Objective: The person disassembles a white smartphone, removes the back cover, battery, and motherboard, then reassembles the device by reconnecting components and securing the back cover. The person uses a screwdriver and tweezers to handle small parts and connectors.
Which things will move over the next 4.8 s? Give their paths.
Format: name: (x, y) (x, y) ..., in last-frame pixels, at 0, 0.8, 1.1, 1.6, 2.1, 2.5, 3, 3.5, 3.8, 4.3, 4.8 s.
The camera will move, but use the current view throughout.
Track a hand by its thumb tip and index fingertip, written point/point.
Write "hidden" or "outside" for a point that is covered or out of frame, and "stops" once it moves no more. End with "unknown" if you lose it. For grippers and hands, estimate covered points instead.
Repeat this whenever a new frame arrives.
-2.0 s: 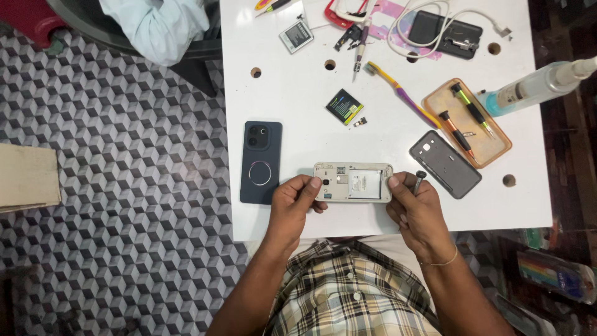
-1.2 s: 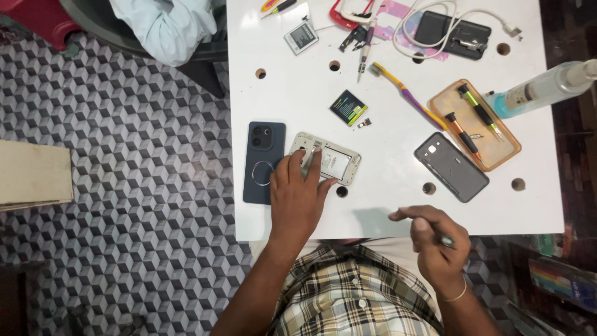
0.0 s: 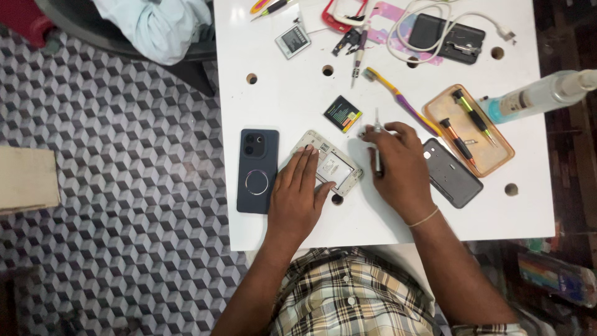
white smartphone with open back: (326, 163) (321, 162) (322, 161) (322, 158) (317, 158) (320, 163) (320, 165) (327, 148) (336, 141) (339, 145) (354, 155)
silver precision screwdriver: (378, 147) (367, 156) (366, 163) (367, 159) (357, 140) (361, 146) (355, 146) (356, 147) (388, 132) (493, 181) (459, 168)
left hand: (334, 183)/(314, 153) (341, 174)/(340, 155) (342, 174)/(341, 165) (338, 173)/(339, 162) (334, 166)/(327, 155) (333, 168)/(333, 160) (332, 164)/(334, 156) (341, 154)/(335, 140) (347, 151)/(345, 141) (351, 168)/(348, 142) (342, 159)/(342, 145)
right hand: (372, 152)/(365, 134) (359, 161)/(360, 151) (358, 164)/(358, 155) (360, 169)/(365, 153) (350, 149)/(354, 135) (354, 159)/(357, 143) (348, 154)/(351, 140) (354, 151)/(359, 139) (384, 144)/(388, 128) (472, 168)/(473, 165) (454, 176)/(451, 162)

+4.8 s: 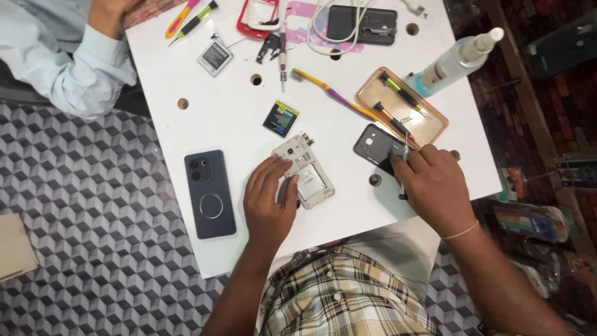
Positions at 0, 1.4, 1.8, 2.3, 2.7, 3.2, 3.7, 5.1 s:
white smartphone with open back: (303, 172) (316, 178) (313, 179) (314, 178) (313, 176) (314, 176) (305, 169) (303, 169)
silver precision screwdriver: (405, 164) (369, 168) (359, 163) (355, 165) (356, 162) (389, 167) (387, 152) (351, 161)
left hand: (293, 177)/(288, 165) (320, 205)/(306, 161) (318, 205)/(306, 161) (318, 205)/(306, 161) (317, 204)/(305, 160) (315, 205)/(306, 160) (311, 191)/(313, 164) (311, 191)/(316, 165)
right hand: (402, 173)/(396, 160) (354, 167)/(357, 162) (354, 171)/(345, 162) (359, 175)/(343, 160) (359, 171)/(343, 159) (379, 166)/(387, 151) (375, 159)/(409, 132) (349, 167)/(362, 154)

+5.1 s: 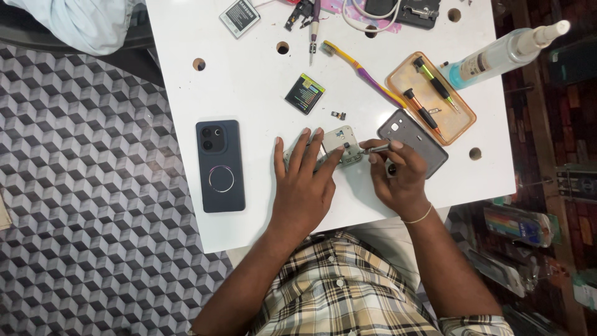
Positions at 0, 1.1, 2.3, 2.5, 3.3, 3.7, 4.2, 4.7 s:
left hand: (329, 177)/(339, 149) (367, 167)/(362, 157) (359, 160)/(364, 150) (361, 163)/(359, 149) (363, 162)/(356, 150) (362, 163)/(357, 150) (358, 159)/(361, 149) (364, 163)/(359, 153)
right hand: (372, 155)/(393, 143) (366, 163)/(378, 155) (367, 153)/(382, 149) (369, 154)/(383, 148) (365, 157)/(381, 143) (373, 153)/(379, 144) (370, 157)/(383, 146) (371, 158)/(378, 144)

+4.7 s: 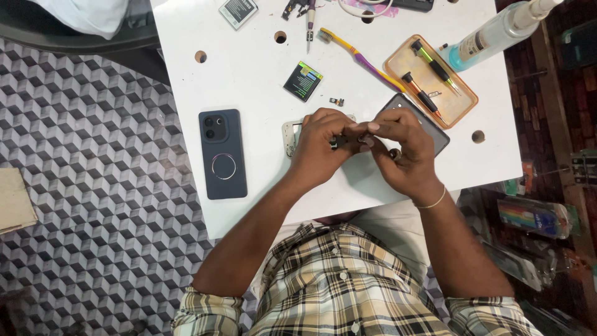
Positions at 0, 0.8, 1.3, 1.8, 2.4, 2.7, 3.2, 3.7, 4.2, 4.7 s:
left hand: (364, 148)/(359, 138) (361, 149)/(365, 129) (359, 151)/(365, 134) (361, 148)/(358, 137) (359, 152)/(357, 138) (362, 152)/(352, 139) (366, 153)/(346, 140) (365, 155)/(350, 140) stops
right hand: (370, 141)/(374, 125) (371, 137)/(375, 124) (365, 141)/(364, 130) (363, 145)/(359, 134) (361, 140)/(361, 130) (354, 148)/(365, 129) (353, 151)/(363, 133) (358, 152)/(367, 133) (366, 147)/(376, 137) (362, 150)/(368, 138)

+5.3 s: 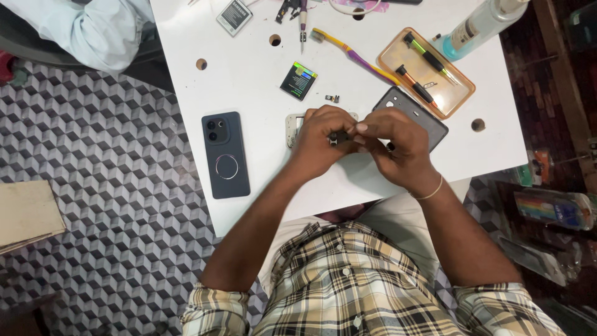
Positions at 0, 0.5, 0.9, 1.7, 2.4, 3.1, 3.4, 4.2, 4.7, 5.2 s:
silver precision screwdriver: (357, 134) (362, 124) (420, 103) (436, 97) (444, 98) (436, 91) (432, 87) stops
orange and black screwdriver: (416, 86) (416, 86) (416, 86) (416, 86) (416, 86) (421, 71) (405, 103) (371, 129) (369, 132) (365, 136)
left hand: (359, 149)/(354, 136) (347, 145)/(354, 120) (352, 142)/(359, 112) (329, 151)/(330, 130) (316, 161)/(302, 134) (317, 160)/(306, 133) (320, 160)/(321, 137) (338, 179)/(340, 154) (339, 177)/(340, 154) (349, 153)/(353, 122)
right hand: (363, 137)/(359, 125) (367, 132)/(369, 114) (421, 103)/(445, 87) (427, 113)/(431, 87) (434, 101)/(441, 77) (423, 79)/(429, 71) (409, 117)/(416, 104) (372, 139)/(380, 133) (369, 140)/(375, 132) (370, 143)/(364, 137)

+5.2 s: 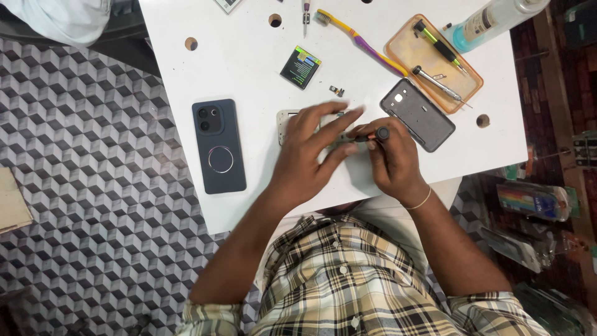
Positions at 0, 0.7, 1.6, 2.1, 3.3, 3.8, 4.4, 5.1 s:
orange and black screwdriver: (370, 136) (366, 138) (363, 135) (384, 124) (391, 99) stops
left hand: (350, 151)/(355, 119) (361, 145)/(370, 125) (373, 150)/(377, 132) (341, 110)/(345, 107) (341, 150)/(335, 123) (341, 150)/(334, 122) stops
right hand: (371, 139)/(365, 133) (355, 144)/(359, 137) (357, 144)/(361, 131) (365, 136)/(369, 129) (378, 106)/(388, 90) (378, 106)/(388, 89) (375, 104)/(384, 90) (373, 104)/(384, 89)

